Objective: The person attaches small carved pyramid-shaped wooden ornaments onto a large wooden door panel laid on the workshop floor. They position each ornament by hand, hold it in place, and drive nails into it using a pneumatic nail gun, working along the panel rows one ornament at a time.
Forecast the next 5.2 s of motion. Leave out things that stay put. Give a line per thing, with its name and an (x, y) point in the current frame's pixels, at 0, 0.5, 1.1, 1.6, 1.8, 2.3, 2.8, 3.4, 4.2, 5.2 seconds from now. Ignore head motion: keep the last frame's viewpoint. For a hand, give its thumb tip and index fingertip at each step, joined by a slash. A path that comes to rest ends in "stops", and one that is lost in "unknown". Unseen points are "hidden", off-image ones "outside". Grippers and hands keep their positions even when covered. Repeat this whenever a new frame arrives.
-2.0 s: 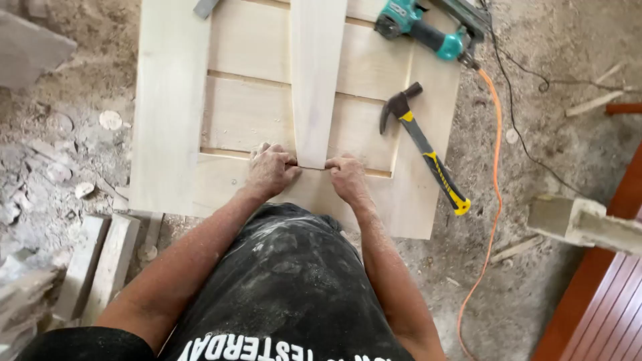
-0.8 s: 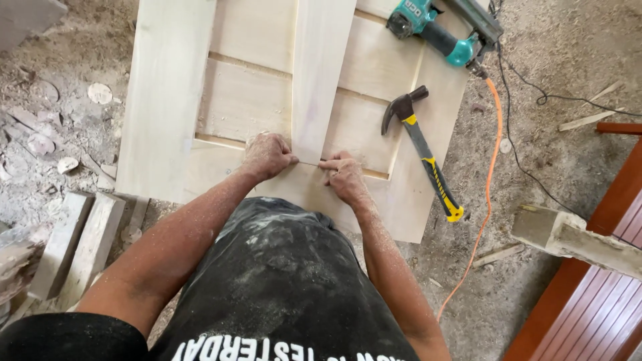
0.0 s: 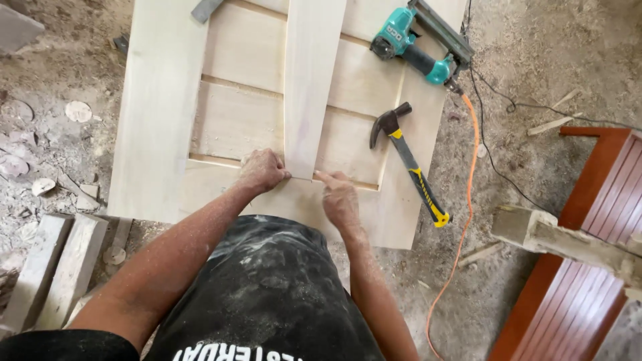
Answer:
black and yellow claw hammer: (410, 163) (410, 163) (339, 179) (471, 114) (457, 53) outside outside stops
teal pneumatic nail gun with orange hose: (421, 50) (421, 50) (421, 50) (421, 50) (421, 50) (421, 50) (428, 85) (456, 79) (540, 80) (371, 181)
left hand: (288, 176)/(283, 173) (267, 199)/(261, 192) (253, 231)/(191, 206) (271, 222)/(207, 212) (283, 208)/(225, 199) (291, 240)/(230, 238) (288, 237)/(227, 233) (379, 162)/(338, 146) (291, 175)/(256, 177) (295, 151)/(264, 141)
right hand: (328, 184)/(316, 172) (321, 225)/(318, 209) (352, 238)/(360, 198) (442, 168)/(440, 139) (434, 91)/(433, 79) (395, 37)/(396, 17) (356, 115)/(363, 73) (368, 108)/(373, 77) (441, 81)/(414, 68) (341, 136)/(338, 128)

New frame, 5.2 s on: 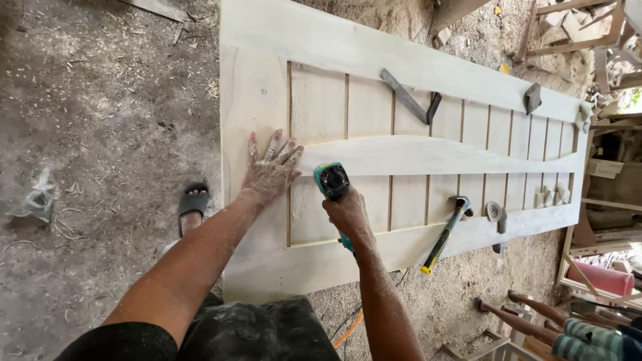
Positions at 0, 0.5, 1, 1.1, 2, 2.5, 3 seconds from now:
teal pneumatic nail gun with orange hose: (337, 201) (321, 195) (356, 183) (350, 183) (445, 229) (397, 203) (385, 204)
left hand: (299, 173)/(300, 147) (299, 182)/(301, 151) (298, 173)/(304, 136) (300, 173)/(303, 133) (302, 186)/(306, 153) (316, 180)/(308, 141) (316, 179)/(308, 141)
right hand: (328, 201)/(331, 199) (328, 200)/(330, 168) (351, 180)/(355, 185) (345, 173)/(349, 175) (423, 215)/(425, 216) (366, 198)/(370, 195) (360, 202)/(366, 194)

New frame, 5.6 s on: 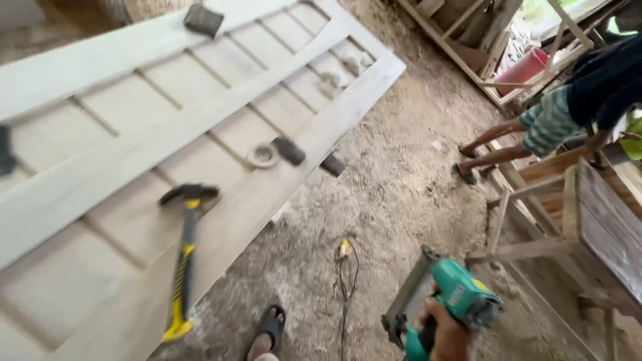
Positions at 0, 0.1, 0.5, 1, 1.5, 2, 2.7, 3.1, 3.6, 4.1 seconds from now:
teal pneumatic nail gun with orange hose: (441, 306) (420, 269) (387, 220) (379, 189) (348, 126) (328, 109) (295, 94) (294, 88) (294, 84) (296, 82)
right hand: (427, 287)/(434, 280) (412, 271)/(416, 269) (371, 209)/(375, 213) (368, 177)/(372, 177) (337, 121)/(341, 124) (318, 101)/(322, 105) (286, 93)/(290, 94) (284, 88)/(286, 87) (285, 85)/(287, 84) (288, 84)/(291, 82)

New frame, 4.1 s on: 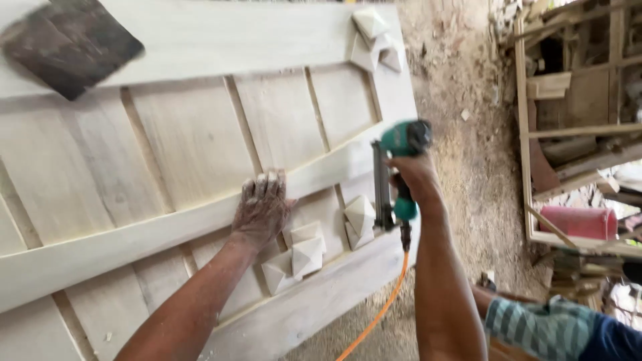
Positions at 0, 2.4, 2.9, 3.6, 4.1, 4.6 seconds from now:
teal pneumatic nail gun with orange hose: (401, 170) hidden hidden (419, 337) (360, 229) (351, 226)
left hand: (296, 202)/(282, 170) (413, 185)/(424, 170) (417, 170)/(430, 158) (224, 239)/(216, 205) (216, 248)/(194, 218) (221, 246)/(197, 218)

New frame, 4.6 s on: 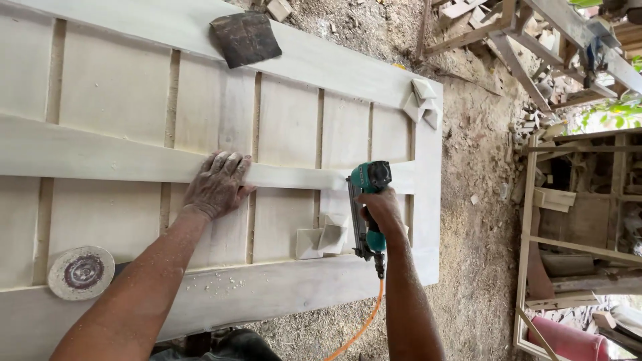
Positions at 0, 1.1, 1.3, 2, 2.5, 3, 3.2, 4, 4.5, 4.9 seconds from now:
teal pneumatic nail gun with orange hose: (368, 206) (317, 206) (313, 202) (251, 220) (234, 211) (209, 192) (211, 180) (209, 205) (159, 195) (192, 190)
left hand: (255, 186)/(245, 155) (261, 186)/(254, 157) (247, 185)/(241, 154) (49, 154)/(10, 105) (55, 153)/(18, 103) outside outside outside outside outside
right hand: (357, 198)/(361, 201) (303, 204)/(309, 206) (303, 205)/(309, 200) (233, 211)/(240, 216) (215, 200)/(223, 201) (190, 186)/(200, 191) (193, 179)/(203, 184) (190, 203)/(202, 207) (139, 195)/(158, 200) (172, 187)/(184, 191)

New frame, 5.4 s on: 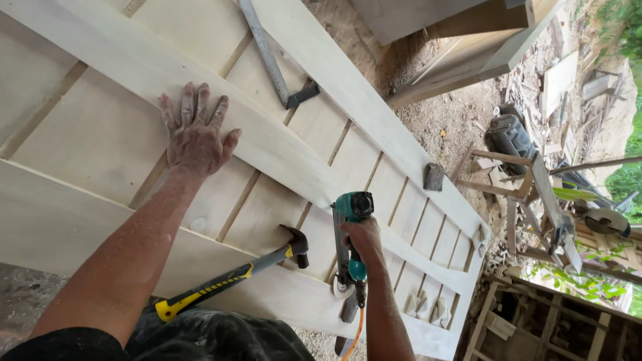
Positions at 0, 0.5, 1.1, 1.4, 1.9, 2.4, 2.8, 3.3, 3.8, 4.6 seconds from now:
teal pneumatic nail gun with orange hose: (352, 235) (334, 214) (329, 181) (330, 177) (338, 250) (315, 215) (310, 200) (320, 176) (328, 182) outside
left hand: (237, 131)/(223, 96) (230, 133)/(222, 101) (196, 122)/(172, 85) (195, 119)/(172, 83) (194, 115)/(172, 78) (170, 128)/(169, 101) (160, 135)/(164, 110) (160, 138)/(163, 111) (169, 135)/(172, 108) (254, 141)/(248, 109)
right hand: (341, 223)/(343, 227) (322, 207)/(327, 211) (316, 177)/(321, 180) (316, 175)/(323, 178) (324, 239)/(328, 241) (299, 211)/(308, 214) (293, 200)/(302, 202) (302, 173)/(310, 176) (315, 182)/(322, 177) outside

